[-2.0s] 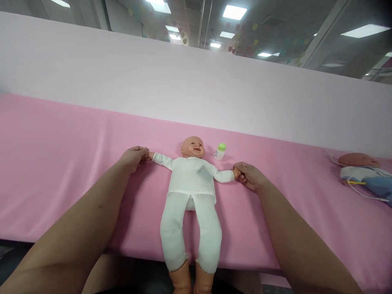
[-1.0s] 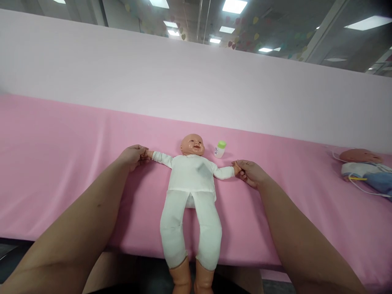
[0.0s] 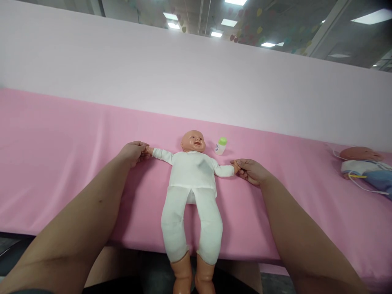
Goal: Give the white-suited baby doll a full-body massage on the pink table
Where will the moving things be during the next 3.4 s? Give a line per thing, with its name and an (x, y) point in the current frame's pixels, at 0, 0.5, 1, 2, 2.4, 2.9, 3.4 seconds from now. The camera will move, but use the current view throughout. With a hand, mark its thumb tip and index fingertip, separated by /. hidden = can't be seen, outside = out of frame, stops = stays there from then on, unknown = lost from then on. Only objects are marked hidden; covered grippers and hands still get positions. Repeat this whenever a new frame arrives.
left hand: (150, 148)/(148, 147) (152, 149)/(149, 146) (148, 148)/(147, 145) (170, 149)/(169, 146) (178, 168)/(188, 161) (169, 147)/(168, 147) (160, 148)/(160, 149)
right hand: (235, 163)/(232, 163) (235, 171)/(233, 166) (235, 161)/(233, 162) (223, 156)/(226, 145) (207, 181)/(195, 180) (224, 155)/(225, 150) (230, 158)/(230, 158)

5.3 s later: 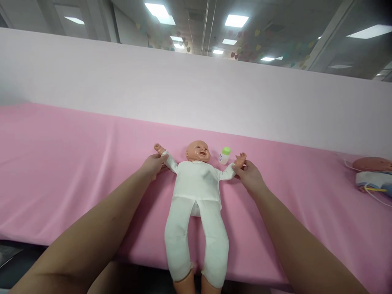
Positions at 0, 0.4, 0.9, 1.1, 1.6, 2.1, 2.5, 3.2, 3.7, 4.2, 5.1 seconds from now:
left hand: (169, 154)/(169, 157) (185, 169)/(188, 159) (186, 172)/(193, 163) (180, 161)/(181, 158) (168, 155)/(169, 157) (183, 162)/(182, 160) (190, 174)/(193, 164) (164, 155)/(166, 156) (175, 155)/(174, 156) (187, 173)/(193, 165) (165, 155)/(166, 157)
right hand: (232, 166)/(236, 161) (217, 181)/(212, 170) (215, 183)/(209, 180) (225, 169)/(228, 162) (232, 167)/(232, 162) (219, 172)/(222, 165) (209, 184)/(212, 176) (234, 165)/(235, 166) (229, 165)/(233, 160) (216, 182)/(205, 178) (233, 169)/(234, 168)

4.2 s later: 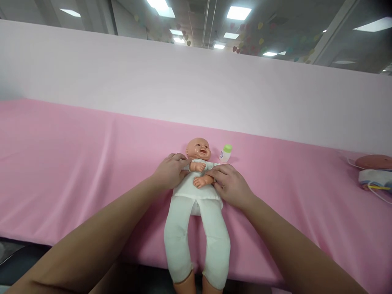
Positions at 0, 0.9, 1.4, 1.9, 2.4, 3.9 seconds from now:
left hand: (188, 171)/(194, 162) (165, 153)/(166, 154) (186, 165)/(189, 156) (185, 166)/(187, 160) (166, 152)/(168, 154) (167, 153)/(164, 152)
right hand: (217, 180)/(206, 176) (234, 166)/(235, 166) (219, 179)/(214, 168) (218, 172)/(218, 163) (235, 165)/(237, 167) (237, 161)/(240, 161)

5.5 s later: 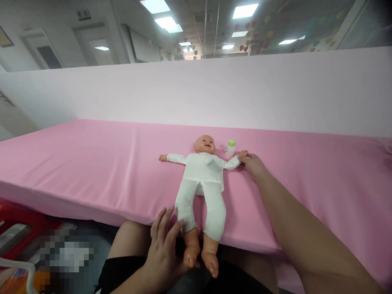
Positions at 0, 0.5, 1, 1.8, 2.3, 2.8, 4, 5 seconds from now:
left hand: (198, 260)/(182, 223) (154, 223)/(154, 213) (167, 208)/(168, 194) (186, 186)/(183, 172) (165, 233)/(165, 215) (174, 219)/(174, 203) (166, 251)/(166, 231) (192, 195)/(192, 183)
right hand: (238, 157)/(239, 154) (238, 156)/(242, 151) (222, 159)/(225, 148) (221, 159)/(222, 152) unknown

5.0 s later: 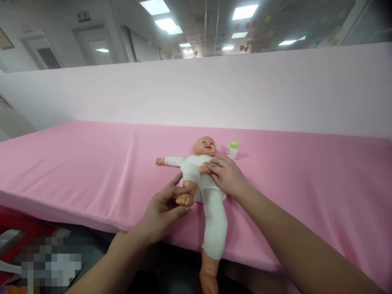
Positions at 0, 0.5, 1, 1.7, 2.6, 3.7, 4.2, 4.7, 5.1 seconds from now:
left hand: (191, 207)/(192, 191) (177, 251)/(178, 227) (167, 271)/(170, 249) (195, 195)/(194, 181) (165, 265)/(168, 240) (186, 222)/(189, 201) (169, 263)/(170, 239) (188, 220)/(187, 200) (195, 208)/(193, 189)
right hand: (211, 171)/(204, 165) (237, 153)/(243, 143) unknown

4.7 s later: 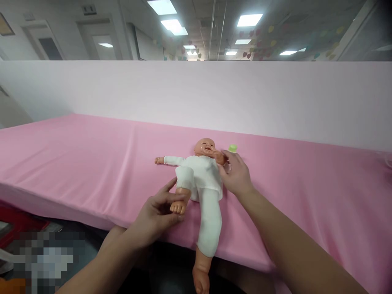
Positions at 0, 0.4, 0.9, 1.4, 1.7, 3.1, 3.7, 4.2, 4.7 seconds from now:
white-suited baby doll: (202, 179) (203, 179) (203, 179) (203, 179) (202, 179) (203, 179) (194, 180) (200, 178) (199, 178)
left hand: (186, 217)/(185, 198) (193, 206)/(192, 188) (168, 260)/(169, 237) (173, 246)/(174, 225) (186, 223)/(186, 204) unknown
right hand: (219, 165)/(220, 152) (213, 171)/(207, 163) (243, 160)/(248, 157) (236, 156)/(245, 148) (214, 170)/(212, 160) (244, 168)/(256, 167) (213, 260)/(217, 231) (204, 279)/(212, 249) (232, 261)/(239, 230)

